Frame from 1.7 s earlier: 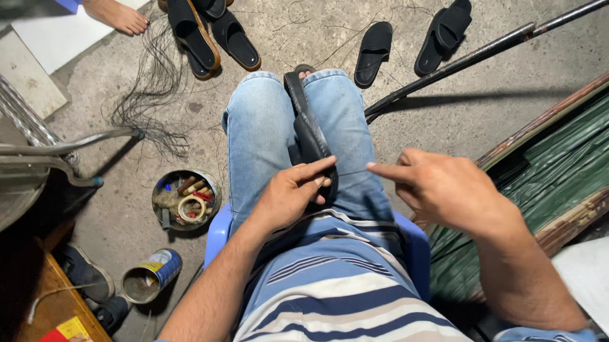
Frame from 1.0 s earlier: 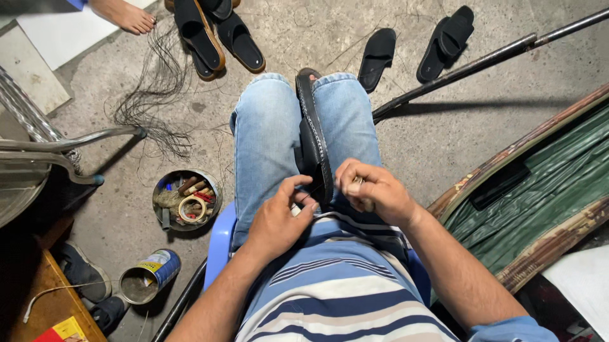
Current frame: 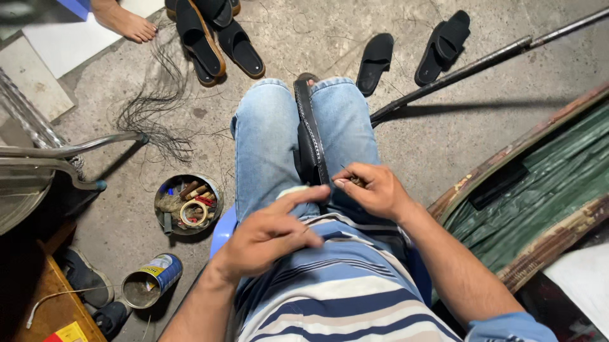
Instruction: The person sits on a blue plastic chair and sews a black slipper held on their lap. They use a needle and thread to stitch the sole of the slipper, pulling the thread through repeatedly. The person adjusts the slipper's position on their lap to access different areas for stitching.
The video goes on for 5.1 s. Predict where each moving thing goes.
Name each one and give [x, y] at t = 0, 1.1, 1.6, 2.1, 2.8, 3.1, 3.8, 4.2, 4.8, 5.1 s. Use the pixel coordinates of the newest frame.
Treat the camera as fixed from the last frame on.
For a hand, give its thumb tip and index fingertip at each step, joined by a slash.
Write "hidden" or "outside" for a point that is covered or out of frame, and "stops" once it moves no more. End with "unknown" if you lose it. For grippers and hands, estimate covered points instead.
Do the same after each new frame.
sewing awl: [353, 178] [340, 185] [333, 188] [332, 186] [337, 194] [334, 192] [359, 190] [361, 190] [324, 196] [353, 177]
black sewing thread: [334, 182] [264, 179] [290, 195] [250, 199] [252, 204] [254, 205] [336, 185] [332, 196] [312, 200] [315, 187]
left hand: [306, 236]/[318, 244] [225, 187]/[244, 165] [323, 194]/[319, 191] [326, 191]/[326, 188] [330, 200]/[334, 194] [316, 194]/[316, 184] [325, 187]/[327, 178] [322, 202]/[317, 186] [309, 211]/[304, 190] [286, 177]/[289, 174]
right hand: [339, 185]/[337, 182] [342, 190]/[330, 182] [348, 195]/[331, 188] [341, 191]/[334, 184] [343, 201]/[331, 193] [344, 197]/[333, 191] [372, 203]/[352, 187] [340, 195]/[338, 189] [329, 198]/[317, 191] [330, 181]/[330, 178]

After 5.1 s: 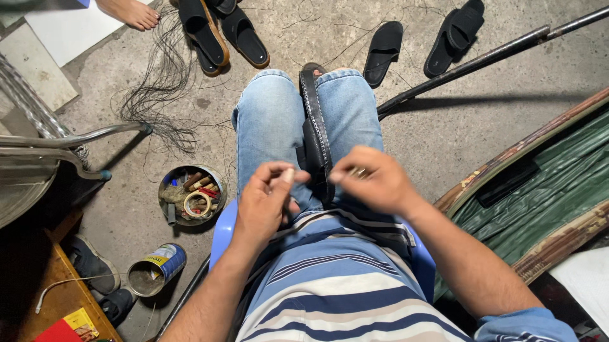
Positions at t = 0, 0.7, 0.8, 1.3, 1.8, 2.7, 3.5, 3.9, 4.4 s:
sewing awl: [358, 173] [363, 180] [364, 181] [363, 183] [356, 197] [342, 181] stops
black sewing thread: [319, 182] [365, 140] [367, 140] [367, 142] [335, 144] [276, 149] [281, 148] [287, 155] [320, 179]
left hand: [288, 172]/[292, 169] [283, 188]/[281, 188] [249, 196]/[249, 191] [316, 182]/[321, 179] [336, 210]/[342, 184] [327, 190]/[324, 186] [331, 187]/[331, 183] [307, 206]/[302, 206] [322, 187]/[319, 171]
right hand: [334, 177]/[334, 173] [345, 180]/[343, 176] [342, 181]/[342, 177] [342, 184]/[337, 179] [339, 208]/[338, 202] [352, 184]/[335, 180] [347, 179]/[338, 178] [349, 186]/[340, 181] [343, 186]/[336, 179]

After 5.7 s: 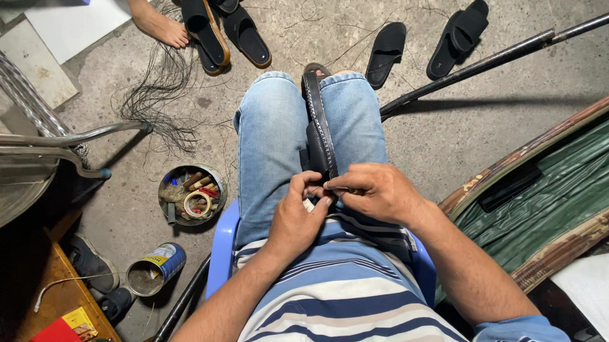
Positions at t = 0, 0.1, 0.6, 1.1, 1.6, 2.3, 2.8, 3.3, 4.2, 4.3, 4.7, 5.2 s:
sewing awl: [344, 189] [344, 190] [429, 148] [367, 178] [363, 181] [364, 177] [339, 182] stops
black sewing thread: [322, 191] [322, 191] [351, 175] [342, 186] [314, 184] [277, 182] [252, 187] [257, 190] [267, 188] [265, 190] [259, 198] [260, 199]
left hand: [326, 201]/[318, 176] [326, 201]/[316, 180] [309, 199]/[318, 193] [300, 260]/[314, 266] [316, 191]/[324, 177] [173, 177]/[158, 167] [330, 194]/[320, 187] [336, 187]/[336, 183] [318, 207]/[320, 202] [327, 195]/[330, 190] [320, 187]/[307, 181] [332, 198]/[327, 194]
right hand: [337, 191]/[328, 183] [337, 194]/[326, 186] [413, 135]/[415, 117] [350, 183]/[342, 180] [348, 183]/[341, 178] [366, 184]/[348, 169] [353, 185]/[334, 181] [357, 191]/[346, 185] [351, 191]/[342, 183] [350, 192]/[340, 184] [349, 191]/[342, 183] [345, 188]/[340, 181]

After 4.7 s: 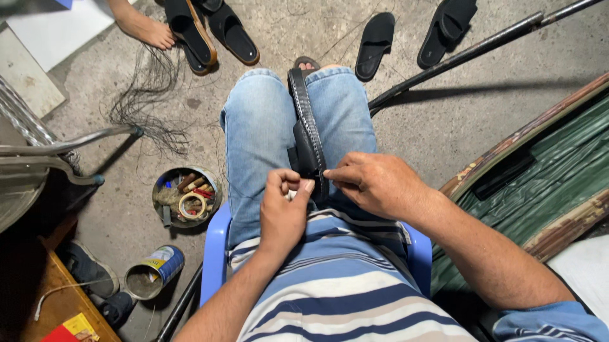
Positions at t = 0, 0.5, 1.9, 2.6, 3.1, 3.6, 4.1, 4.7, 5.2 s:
sewing awl: [332, 178] [331, 178] [340, 179] [358, 174] [353, 169] [364, 163] [349, 173] stops
black sewing thread: [247, 198] [248, 199] [322, 177] [327, 177] [326, 176] [331, 174] [316, 178] [324, 182] [265, 183]
left hand: [309, 184]/[295, 178] [320, 194]/[315, 191] [313, 177]/[304, 172] [313, 175]/[302, 170] [314, 174]/[302, 169] [311, 175]/[301, 171] [301, 183]/[299, 179] [308, 212]/[310, 206] [316, 189]/[310, 174]
right hand: [337, 187]/[330, 179] [333, 184]/[328, 177] [361, 192]/[335, 176] [339, 176]/[338, 176] [335, 175]/[334, 177] [346, 160]/[345, 161] [332, 177]/[333, 174] [334, 181]/[335, 177] [334, 184]/[335, 180]

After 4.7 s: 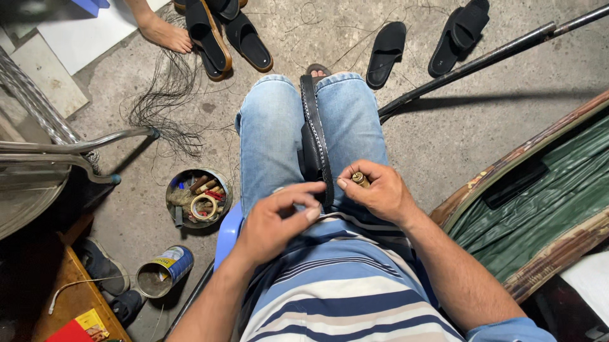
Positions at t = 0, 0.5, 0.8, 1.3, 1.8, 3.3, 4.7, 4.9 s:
sewing awl: [359, 178] [358, 180] [357, 185] [362, 175] [361, 169] [366, 170] [359, 185] [364, 164]
black sewing thread: [333, 184] [276, 183] [269, 190] [266, 191] [336, 177] [322, 179] hidden [275, 180]
left hand: [318, 212]/[319, 207] [325, 191]/[320, 176] [326, 190]/[319, 174] [328, 188]/[320, 173] [327, 184]/[321, 176] [296, 189]/[289, 193] [337, 197]/[338, 191] [199, 169]/[193, 168]
right hand: [343, 184]/[344, 180] [342, 186]/[344, 182] [340, 187]/[339, 180] [347, 178]/[344, 172] [343, 175]/[344, 175] [346, 172]/[347, 172] [338, 196]/[341, 194] [357, 164]/[344, 157]

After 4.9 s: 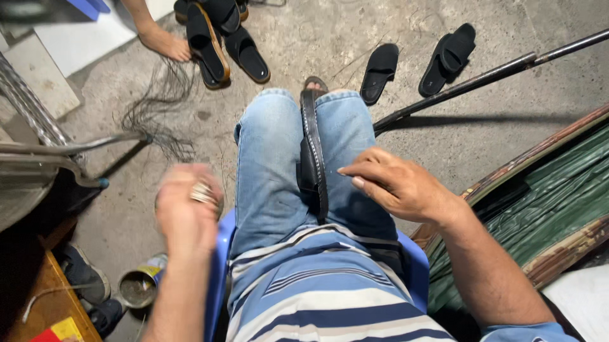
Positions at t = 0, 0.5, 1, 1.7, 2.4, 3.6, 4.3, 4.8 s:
black slipper with white stitching: [313, 154] [309, 145] [313, 144] [312, 145] [316, 151] [310, 142] [301, 154] [297, 149]
sewing awl: [360, 178] [335, 188] [338, 190] [337, 190] [336, 187] [355, 185] [345, 188] [309, 189]
black sewing thread: [271, 190] [256, 157] [262, 174] [263, 175] [266, 212] [336, 186] [289, 186] [238, 194]
left hand: [197, 176]/[192, 175] [321, 199]/[322, 189] [330, 196]/[330, 193] [325, 204]/[326, 200] [317, 201]/[302, 194] [331, 197]/[329, 174] [291, 187]/[278, 174] [299, 198]/[285, 191]
right hand: [353, 178]/[341, 170] [344, 193]/[328, 186] [351, 198]/[336, 190] [343, 193]/[338, 191] [342, 190]/[337, 189] [350, 187]/[351, 151] [344, 194]/[333, 181] [315, 197]/[305, 188]

